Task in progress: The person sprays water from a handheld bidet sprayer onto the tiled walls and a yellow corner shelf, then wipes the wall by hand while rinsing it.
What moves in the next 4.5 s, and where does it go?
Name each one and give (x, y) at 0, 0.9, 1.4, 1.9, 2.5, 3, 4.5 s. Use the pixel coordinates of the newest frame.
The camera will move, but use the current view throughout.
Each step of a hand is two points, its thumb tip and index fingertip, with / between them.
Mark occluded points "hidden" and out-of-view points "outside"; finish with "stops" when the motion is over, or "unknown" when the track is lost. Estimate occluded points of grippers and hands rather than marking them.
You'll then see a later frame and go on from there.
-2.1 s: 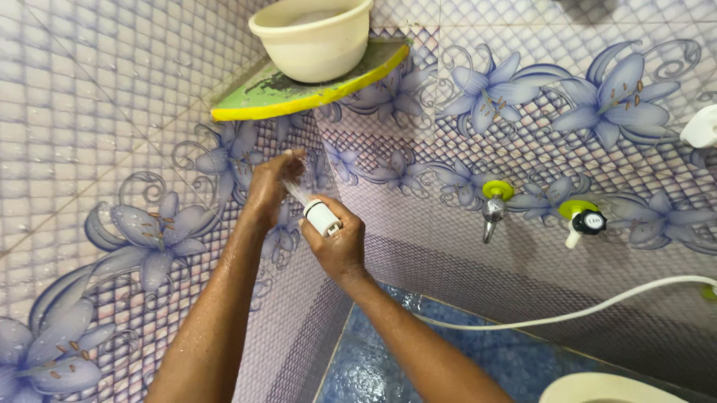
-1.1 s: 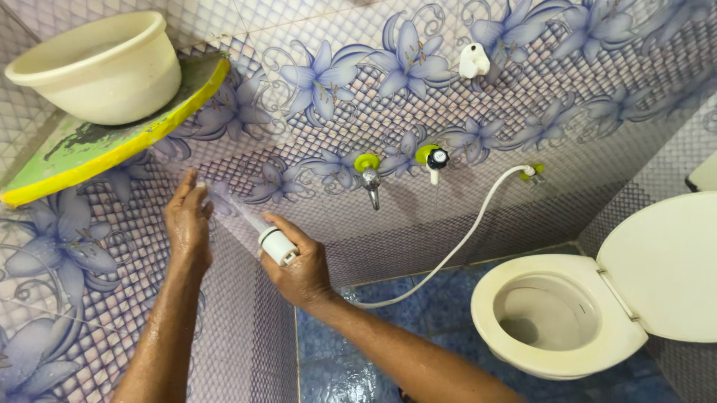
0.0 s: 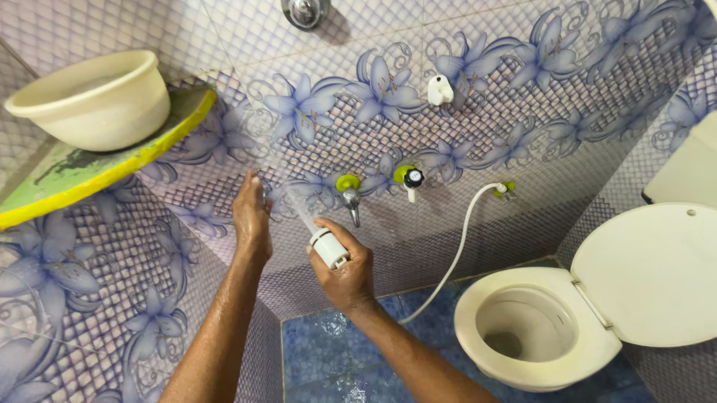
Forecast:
white handheld bidet sprayer with hose: (329, 249) (387, 245) (381, 234) (378, 221) (403, 252) (434, 227) (384, 261)
left hand: (254, 180)/(252, 169) (322, 165)/(325, 156) (323, 158)/(328, 150) (324, 146)/(331, 140) (344, 149)/(350, 143) (382, 137)/(392, 130) (354, 169)/(360, 167)
right hand: (313, 245)/(320, 218) (376, 242)/(377, 216) (372, 231)/(376, 206) (374, 223)/(375, 196) (387, 253)/(394, 228) (420, 220)/(437, 195) (375, 260)/(381, 237)

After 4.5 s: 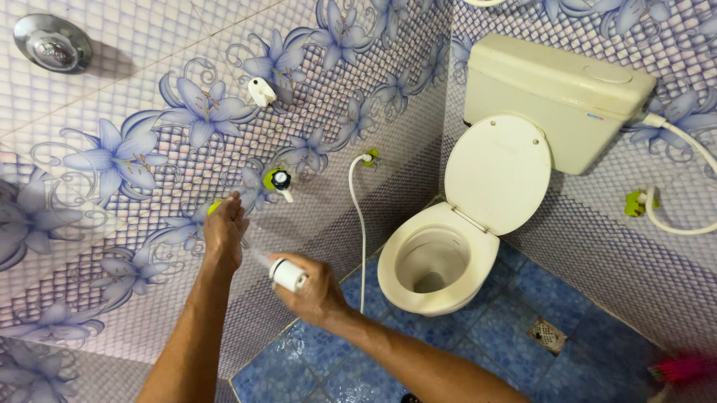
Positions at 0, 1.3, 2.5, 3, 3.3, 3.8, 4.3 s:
white handheld bidet sprayer with hose: (289, 275) (308, 227) (402, 182) (453, 174) (447, 174) (458, 162) (533, 148)
left hand: (231, 199)/(238, 194) (244, 173)/(254, 161) (305, 129)/(311, 114) (348, 133)/(351, 119) (373, 123)/(375, 112) (400, 104)/(402, 92) (458, 78)/(460, 70)
right hand: (280, 278)/(277, 255) (282, 235)/(291, 207) (378, 177)/(398, 154) (432, 166)/(439, 168) (433, 166)/(438, 169) (443, 153)/(453, 146) (499, 136)/(511, 127)

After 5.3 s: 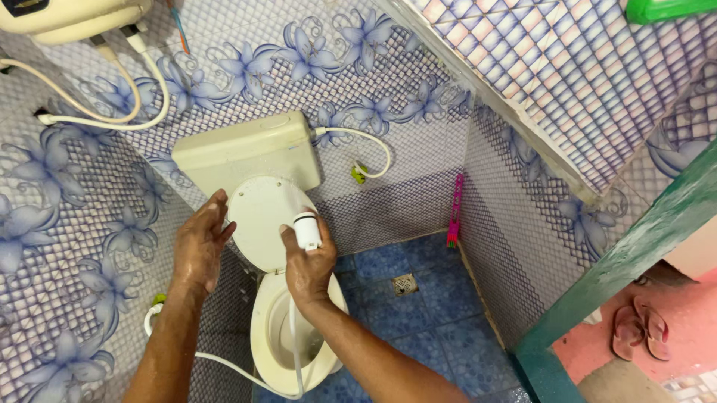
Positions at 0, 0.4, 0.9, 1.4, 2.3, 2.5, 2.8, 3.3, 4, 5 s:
white handheld bidet sprayer with hose: (307, 233) (266, 261) (252, 276) (196, 345) (167, 362) (174, 365) (162, 395) outside outside outside
left hand: (211, 207)/(219, 196) (217, 217)/(226, 205) (195, 235)/(205, 221) (137, 296)/(148, 281) (102, 344)/(130, 320) (125, 388)/(167, 350) outside/(146, 371) outside/(110, 388) outside/(74, 393) outside
right hand: (276, 232)/(286, 215) (250, 262)/(257, 245) (231, 282)/(240, 265) (174, 350)/(181, 332) (126, 390)/(158, 335) (141, 379)/(167, 340) (147, 388)/(160, 359) (143, 382)/(144, 362) (161, 347)/(152, 345) outside

